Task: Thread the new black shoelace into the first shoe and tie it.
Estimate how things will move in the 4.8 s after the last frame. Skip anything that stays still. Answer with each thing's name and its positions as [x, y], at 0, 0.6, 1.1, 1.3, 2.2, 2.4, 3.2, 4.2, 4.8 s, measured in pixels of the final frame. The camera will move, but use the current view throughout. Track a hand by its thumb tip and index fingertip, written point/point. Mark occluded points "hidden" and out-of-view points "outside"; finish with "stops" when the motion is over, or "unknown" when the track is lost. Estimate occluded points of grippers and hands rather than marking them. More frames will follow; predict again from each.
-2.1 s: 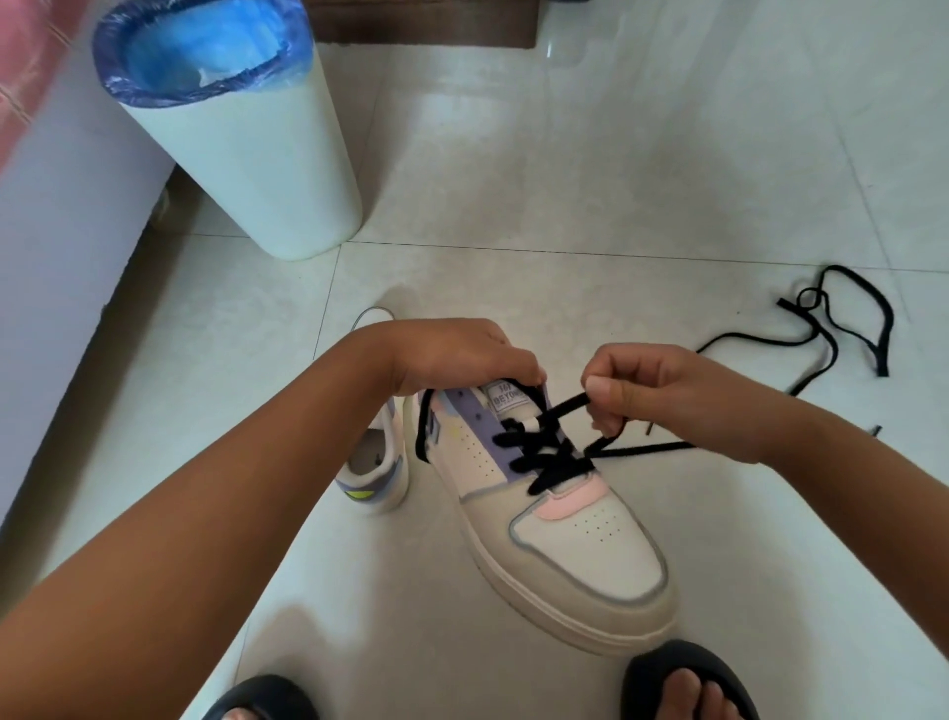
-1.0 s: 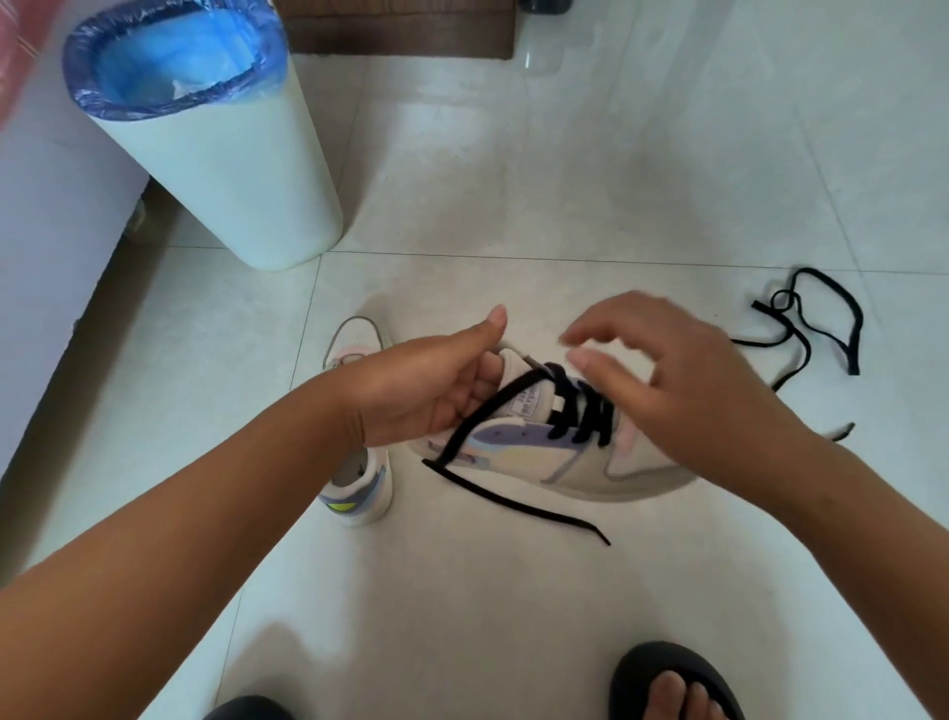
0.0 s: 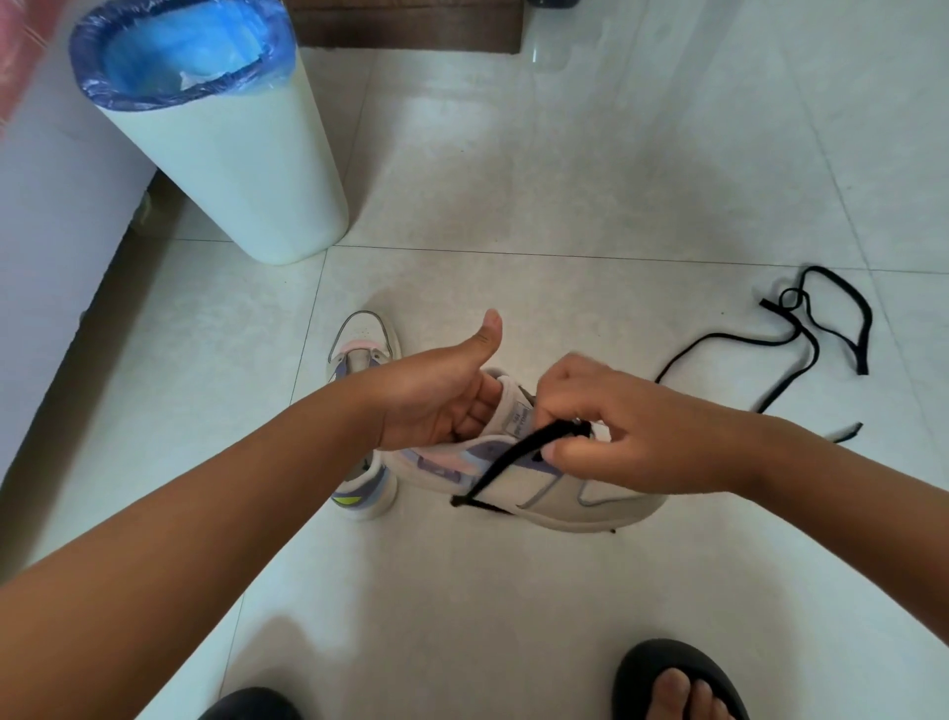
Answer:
white and purple sneaker: [526, 472] [549, 371] hidden hidden hidden hidden hidden hidden hidden
black shoelace: [556, 434] [581, 226] hidden hidden hidden hidden hidden hidden hidden
left hand: [501, 321]/[522, 444] [537, 267]/[529, 346] unknown
right hand: [543, 453]/[559, 457] [827, 84]/[779, 188] unknown

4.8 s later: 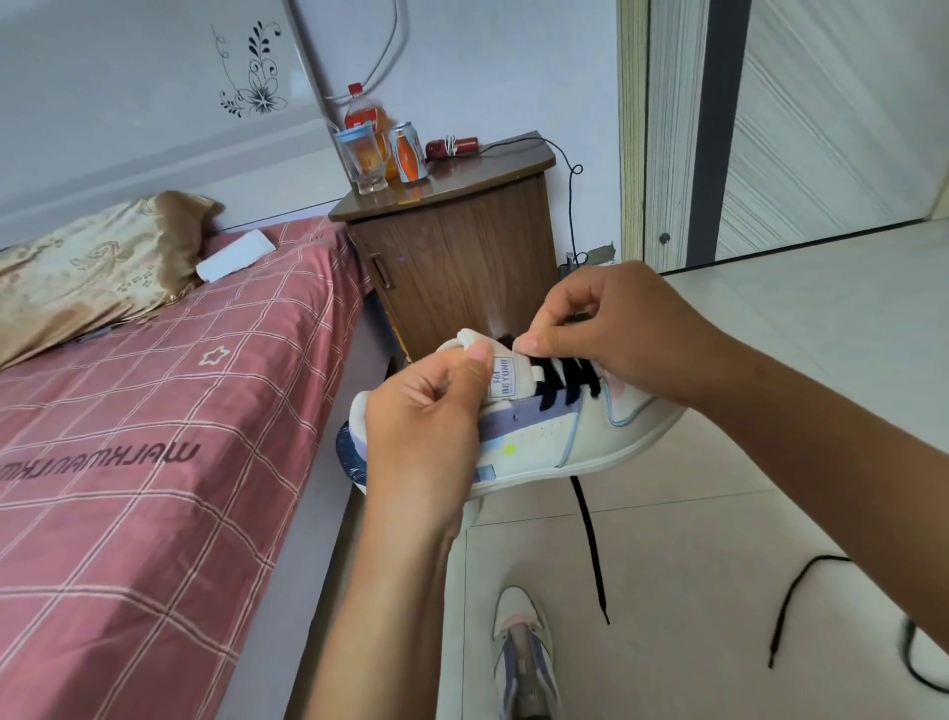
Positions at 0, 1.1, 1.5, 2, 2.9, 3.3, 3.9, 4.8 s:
white and purple sneaker: [526, 423] [507, 361] [452, 341] [452, 281] [419, 278] [400, 279] [459, 291] [464, 282]
black shoelace: [564, 379] [499, 278] [441, 312] [453, 281] [426, 269] [419, 262] [463, 276] [467, 271]
left hand: [481, 339]/[491, 390] [442, 327]/[480, 324] [406, 353]/[409, 347] [462, 334]/[455, 295] [436, 344]/[419, 304] [432, 344]/[422, 294] [462, 346]/[470, 302] [466, 336]/[477, 309]
right hand: [506, 344]/[527, 347] [532, 280]/[535, 297] [611, 430]/[614, 449] [587, 372]/[579, 370] [561, 319]/[565, 321] [574, 347]/[581, 331] [502, 325]/[500, 348] [513, 300]/[506, 297]

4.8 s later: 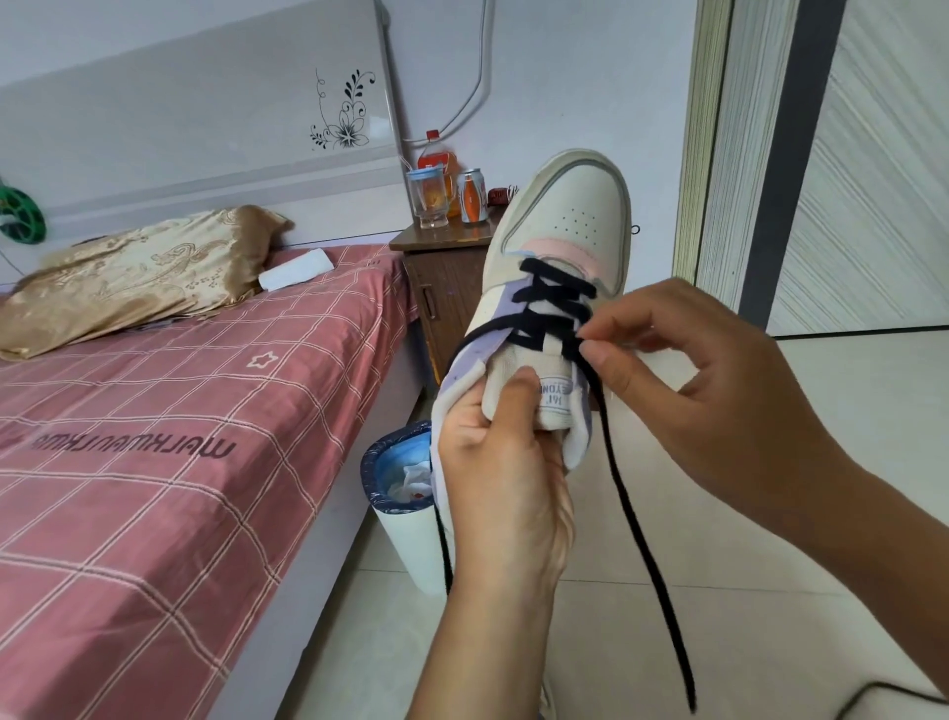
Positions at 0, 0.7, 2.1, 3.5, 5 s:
white and purple sneaker: [537, 319] [528, 336] [631, 445] [612, 498] outside
black shoelace: [546, 309] [550, 302] [632, 379] [602, 432] outside
left hand: [529, 373]/[547, 347] [555, 372]/[567, 333] [592, 414]/[570, 433] [576, 453]/[566, 463] outside
right hand: [590, 343]/[582, 339] [576, 322]/[568, 321] [658, 406]/[644, 399] [627, 464]/[639, 468] outside

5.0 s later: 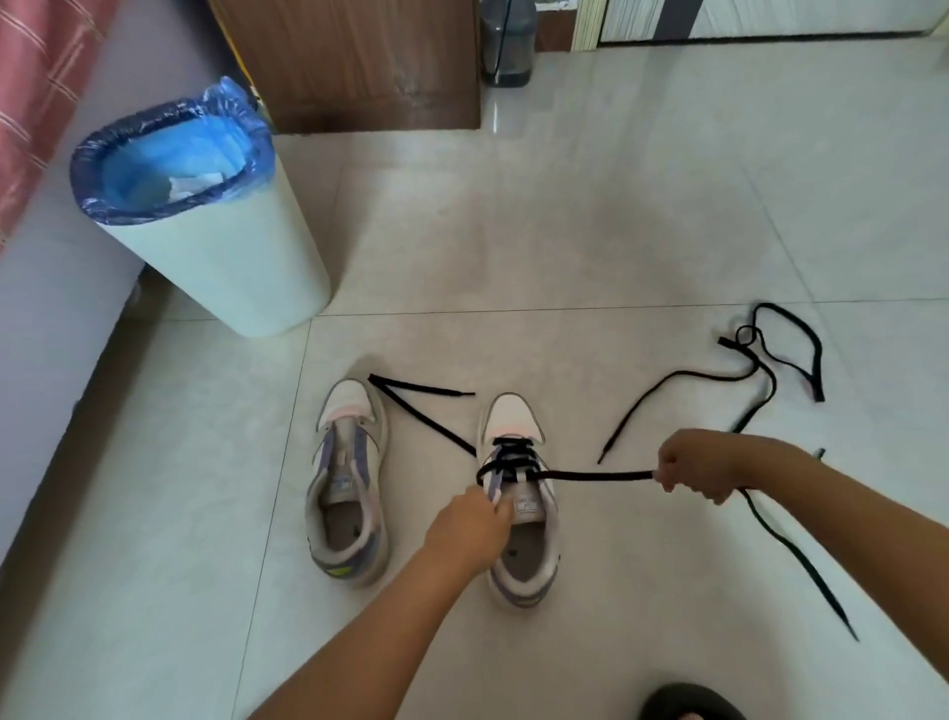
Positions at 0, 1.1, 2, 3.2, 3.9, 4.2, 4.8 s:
black shoelace: [513, 459] [523, 459] [524, 452] [533, 457] [525, 454] stops
left hand: [504, 494]/[488, 509] [494, 462]/[480, 496] [511, 424]/[506, 450] [222, 251]/[235, 231] [488, 470]/[487, 462] [491, 470]/[492, 460] [515, 478]/[511, 474]
right hand: [658, 476]/[678, 490] [553, 460]/[566, 477] [504, 448]/[505, 431] [521, 390]/[543, 416] [524, 482]/[519, 474] stops

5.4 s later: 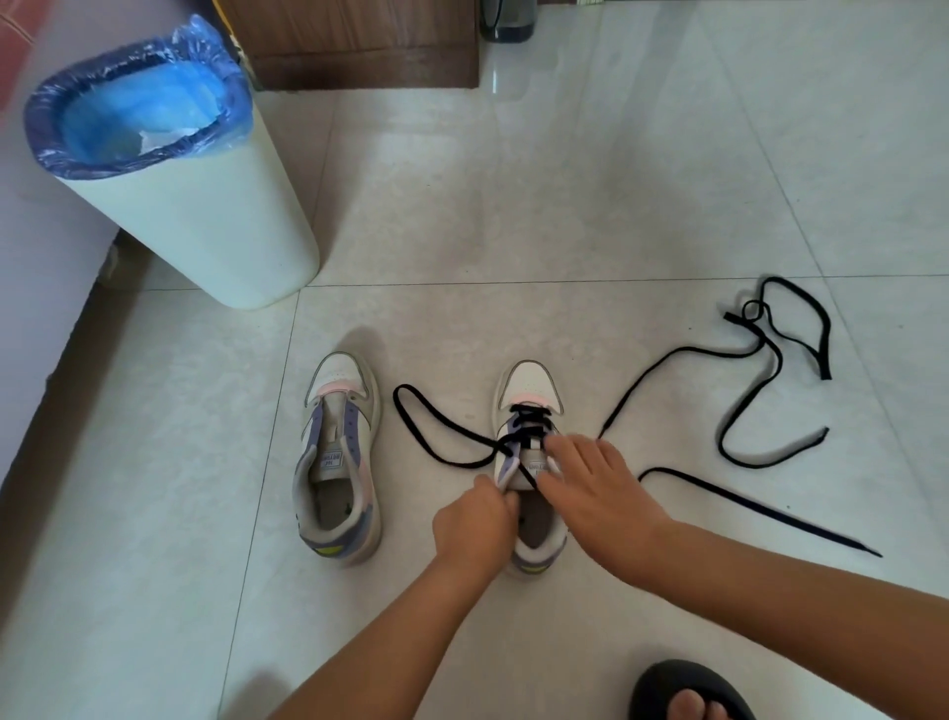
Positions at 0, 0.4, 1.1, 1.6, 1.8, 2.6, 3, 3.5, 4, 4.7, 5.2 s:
white and purple sneaker: [529, 463] [513, 447] [509, 443] [514, 442] [514, 441] [514, 440] [513, 439] [513, 437] [514, 439] [512, 443] [503, 437]
black shoelace: [528, 426] [509, 410] [508, 408] [506, 404] [507, 403] [513, 401] [509, 403] [511, 405] [511, 403] [506, 406] [493, 398]
left hand: [503, 478]/[490, 488] [488, 464]/[478, 473] [495, 461]/[485, 470] [491, 458]/[482, 472] [491, 456]/[481, 472] [497, 418]/[492, 438] [489, 432]/[498, 439] [508, 473]/[471, 440] [502, 467]/[495, 479] [499, 470]/[491, 484] [476, 458]/[469, 474]
right hand: [588, 503]/[566, 501] [638, 604]/[641, 583] [524, 450]/[519, 443] [591, 658]/[602, 663] [616, 709]/[628, 715] [509, 434]/[510, 440] [517, 439]/[519, 458] [514, 440]/[513, 433] [522, 468]/[530, 471] [557, 401]/[547, 397] [737, 379]/[726, 370]

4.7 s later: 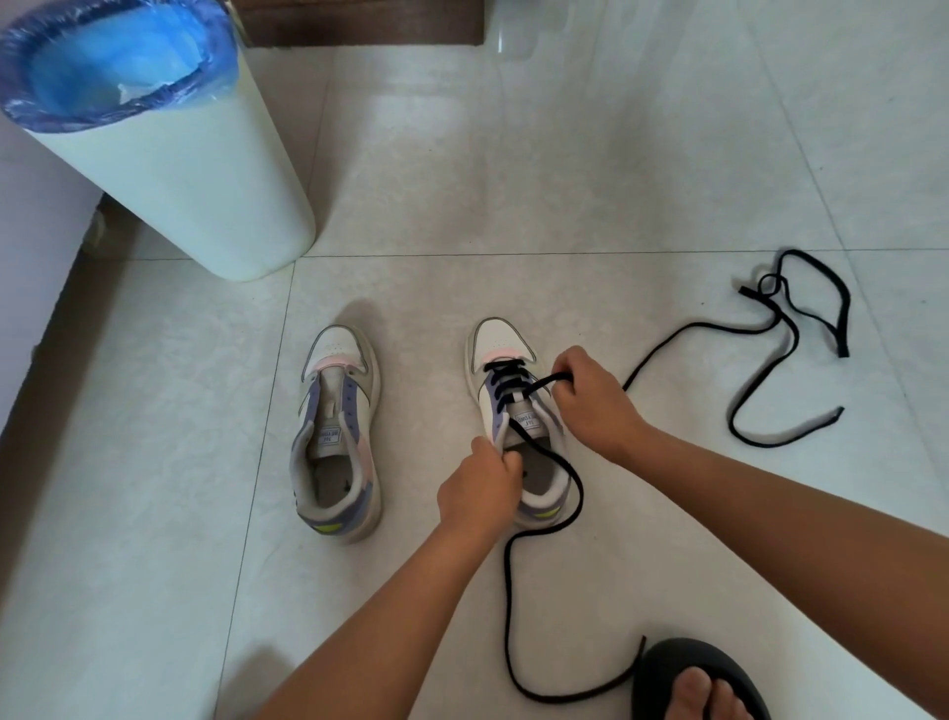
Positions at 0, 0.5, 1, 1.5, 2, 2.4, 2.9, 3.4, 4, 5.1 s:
white and purple sneaker: [517, 420] [504, 414] [470, 400] [467, 400] [468, 410] [472, 408] [465, 411] [464, 411] [473, 415] [491, 426]
black shoelace: [510, 382] [497, 374] [463, 359] [458, 358] [457, 368] [458, 364] [447, 367] [444, 367] [457, 373] [483, 381]
left hand: [503, 447]/[494, 461] [479, 435]/[471, 452] [445, 419]/[436, 438] [441, 418]/[432, 438] [460, 391]/[445, 388] [466, 391]/[464, 390] [459, 393]/[454, 397] [461, 401]/[450, 393] [467, 413]/[464, 404] [491, 412]/[491, 408]
right hand: [564, 377]/[553, 373] [752, 356]/[742, 345] [830, 371]/[823, 372] [894, 403]/[894, 400] [636, 422]/[634, 419] [534, 396]/[530, 365] [535, 389]/[528, 374] [809, 333]/[779, 345] [729, 427]/[729, 427] [493, 402]/[509, 383]

